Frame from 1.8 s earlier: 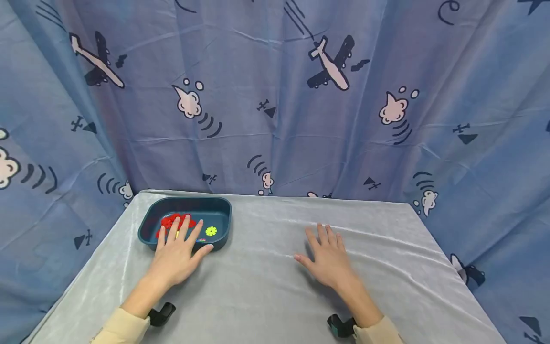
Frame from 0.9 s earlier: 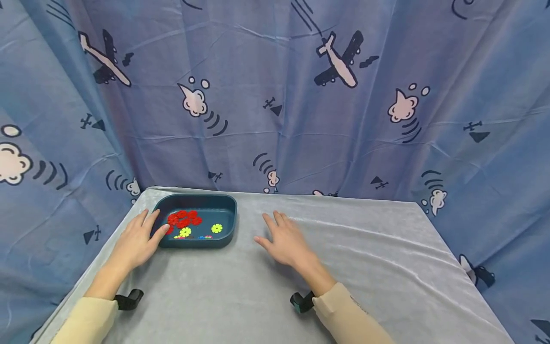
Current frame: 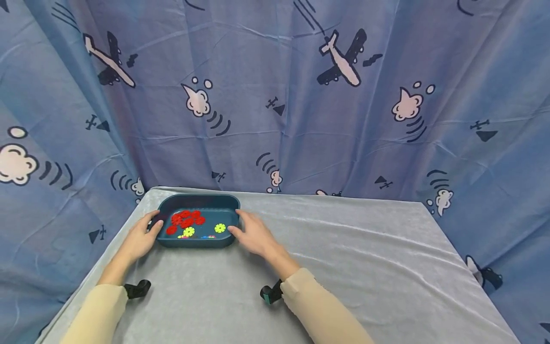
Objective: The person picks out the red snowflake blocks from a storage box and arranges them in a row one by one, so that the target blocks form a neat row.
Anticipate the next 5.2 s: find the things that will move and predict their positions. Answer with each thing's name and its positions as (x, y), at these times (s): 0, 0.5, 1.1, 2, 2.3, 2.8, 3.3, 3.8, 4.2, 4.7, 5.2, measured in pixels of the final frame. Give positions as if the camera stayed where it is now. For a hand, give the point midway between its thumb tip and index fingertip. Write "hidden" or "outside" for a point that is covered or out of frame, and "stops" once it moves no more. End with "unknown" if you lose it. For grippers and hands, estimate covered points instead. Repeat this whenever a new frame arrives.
dark blue storage box: (198, 221) (197, 221) (204, 223) (235, 225) (245, 228) (255, 237) (260, 246) stops
left hand: (172, 215) (172, 216) (180, 218) (208, 220) (218, 223) (228, 230) (232, 238) stops
right hand: (243, 217) (240, 218) (250, 220) (280, 225) (291, 228) (301, 239) (308, 249) (309, 247) (307, 231) (277, 230) (266, 240)

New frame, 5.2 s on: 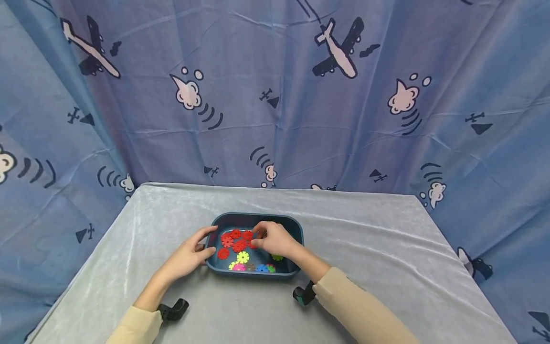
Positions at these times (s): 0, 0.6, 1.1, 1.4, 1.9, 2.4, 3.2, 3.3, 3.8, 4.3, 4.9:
red snowflake block: (253, 244) (254, 243) (253, 244) (256, 247) (276, 236) (304, 219) (312, 227) stops
right hand: (262, 237) (261, 243) (262, 243) (264, 243) (284, 233) (313, 217) (323, 224) (323, 224) (323, 224) (325, 225) (319, 217)

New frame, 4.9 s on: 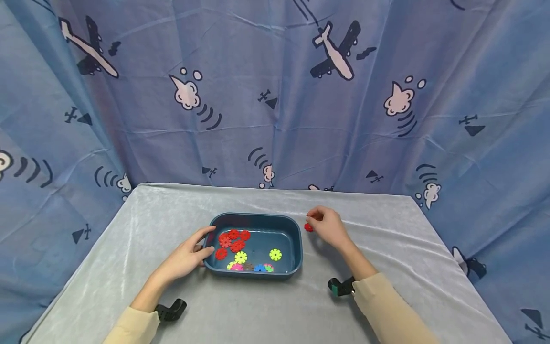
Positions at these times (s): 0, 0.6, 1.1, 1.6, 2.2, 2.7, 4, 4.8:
right hand: (317, 217) (286, 216) (260, 225) (248, 236) (246, 246) (246, 247) (244, 249) (251, 247)

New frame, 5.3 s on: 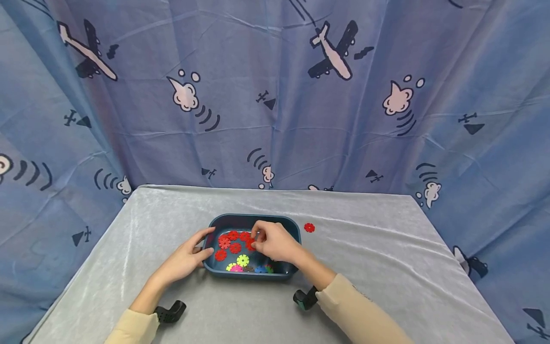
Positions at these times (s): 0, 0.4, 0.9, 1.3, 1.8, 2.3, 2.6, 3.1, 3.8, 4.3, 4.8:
red snowflake block: (252, 245) (271, 232) (295, 221) (314, 220) (322, 227) stops
right hand: (262, 242) (282, 230) (308, 220) (326, 220) (334, 225) (333, 227) (329, 222) (304, 218) (267, 228) (252, 238) (247, 244)

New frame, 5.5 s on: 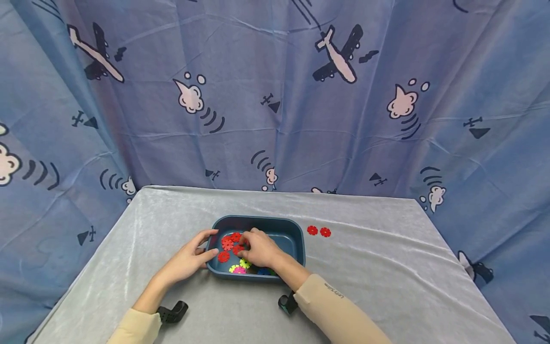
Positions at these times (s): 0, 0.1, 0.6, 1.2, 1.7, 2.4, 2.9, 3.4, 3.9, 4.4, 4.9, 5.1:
red snowflake block: (238, 250) (238, 250) (238, 251) (240, 252) (241, 251) (249, 244) (274, 227) (308, 221) (333, 226) (336, 232) stops
right hand: (248, 250) (248, 250) (247, 251) (248, 252) (252, 250) (260, 242) (285, 227) (321, 221) (345, 226) (348, 231) (344, 226) (337, 222)

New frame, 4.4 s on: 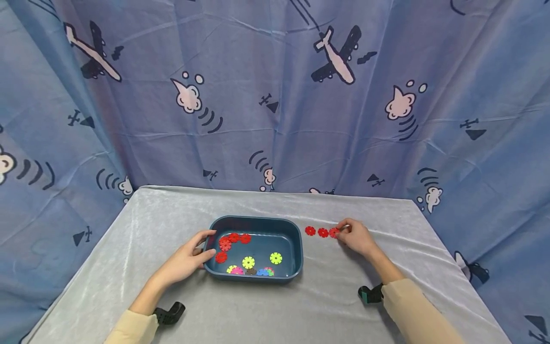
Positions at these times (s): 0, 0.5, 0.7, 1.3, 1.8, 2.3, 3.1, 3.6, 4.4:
right hand: (346, 231) (342, 227) (335, 223) (303, 216) (277, 222) (260, 232) (255, 239) (255, 242) (256, 245)

